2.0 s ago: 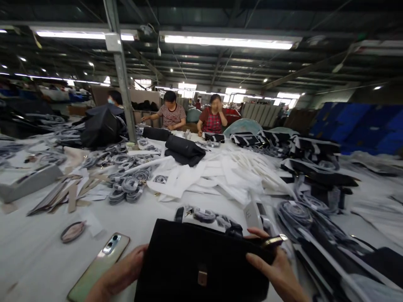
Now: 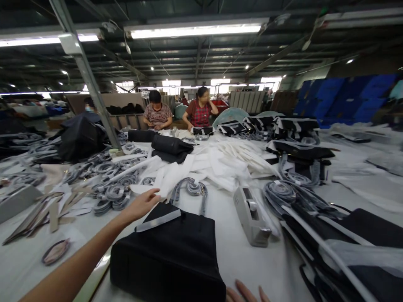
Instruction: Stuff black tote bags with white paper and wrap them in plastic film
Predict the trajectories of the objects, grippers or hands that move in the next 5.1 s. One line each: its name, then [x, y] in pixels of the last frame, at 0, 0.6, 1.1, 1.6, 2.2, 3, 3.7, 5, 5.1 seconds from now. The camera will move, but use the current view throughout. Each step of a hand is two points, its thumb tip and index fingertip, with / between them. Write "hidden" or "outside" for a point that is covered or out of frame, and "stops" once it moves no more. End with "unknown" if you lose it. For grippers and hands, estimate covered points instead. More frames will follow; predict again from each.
black tote bag: [171, 256] [182, 258] [192, 256] [188, 254] [187, 245] [188, 249] [193, 278] [184, 263] [181, 257]
left hand: [165, 198]/[164, 192] [131, 250]/[133, 251] [171, 246]/[175, 229] [172, 217]/[176, 215] [170, 189]/[171, 188] [183, 176]/[183, 180] [133, 224]/[141, 224] unknown

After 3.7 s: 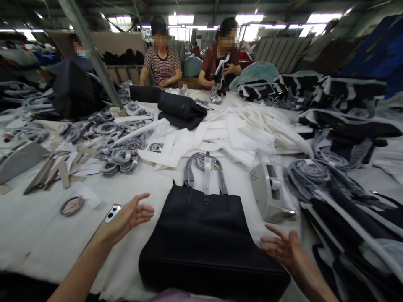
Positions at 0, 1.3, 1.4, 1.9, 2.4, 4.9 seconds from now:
black tote bag: [205, 243] [195, 229] [194, 228] [194, 226] [194, 230] hidden
plastic film strip: [135, 134] [135, 134] [135, 134] [135, 134] [135, 134] [100, 52]
right hand: [286, 223]/[263, 222] [267, 223]/[252, 209] [269, 259]/[254, 221] [234, 223]/[235, 226] [232, 217]/[233, 227] unknown

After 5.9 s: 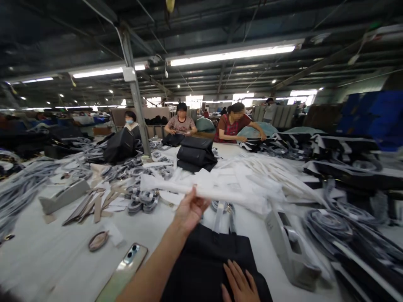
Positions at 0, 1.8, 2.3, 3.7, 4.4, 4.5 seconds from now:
black tote bag: [214, 267] [210, 276] [212, 279] [210, 284] stops
plastic film strip: [201, 190] [169, 143] [222, 263] [281, 288] [291, 289] [291, 293]
left hand: [193, 189]/[194, 188] [170, 178]/[165, 175] [221, 274]/[221, 263] [222, 268]/[209, 273] [222, 274]/[209, 278] [222, 274]/[209, 277]
right hand: [225, 286]/[225, 266] outside/[231, 275] outside/[231, 285] outside/[294, 301] outside/[323, 289] [310, 291]/[297, 276]

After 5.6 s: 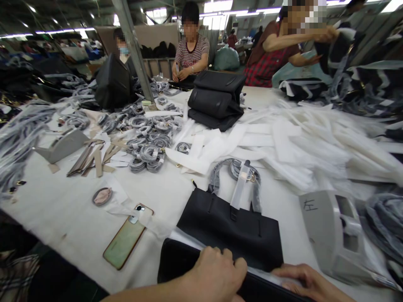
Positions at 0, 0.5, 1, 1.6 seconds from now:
black tote bag: [224, 247] [224, 264] [224, 264] [227, 268]
plastic film strip: [189, 240] outside [162, 230] [158, 224]
left hand: outside/[236, 271] [242, 294]/[232, 264] [241, 281]/[226, 254] [245, 268]/[225, 252]

